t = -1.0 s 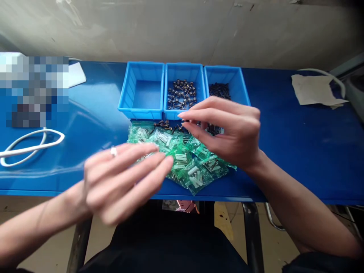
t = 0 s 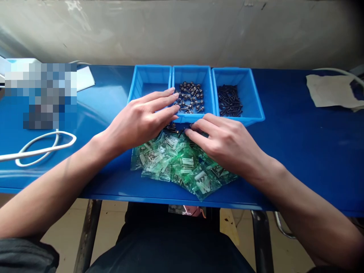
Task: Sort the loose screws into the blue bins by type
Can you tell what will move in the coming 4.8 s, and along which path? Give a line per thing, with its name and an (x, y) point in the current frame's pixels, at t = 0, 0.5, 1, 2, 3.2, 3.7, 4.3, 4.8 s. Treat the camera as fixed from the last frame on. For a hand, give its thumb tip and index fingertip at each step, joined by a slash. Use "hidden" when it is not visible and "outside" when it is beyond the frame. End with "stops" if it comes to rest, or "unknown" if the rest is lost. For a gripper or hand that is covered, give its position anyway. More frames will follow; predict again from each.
small dark screw: hidden hidden hidden hidden (195, 117) (189, 129) (197, 114) hidden
left hand: (173, 117)/(181, 111) (172, 118)/(184, 110) (173, 116)/(179, 111) (173, 117)/(180, 110) (191, 138)/(192, 121) (186, 125)/(181, 125) (182, 124)/(193, 111) (174, 115)/(178, 107)
right hand: (196, 132)/(190, 132) (210, 112)/(196, 94) (186, 132)/(179, 131) (200, 131)/(194, 132) (203, 120)/(195, 120) (192, 128)/(183, 133) (208, 112)/(201, 118) (200, 128)/(193, 123)

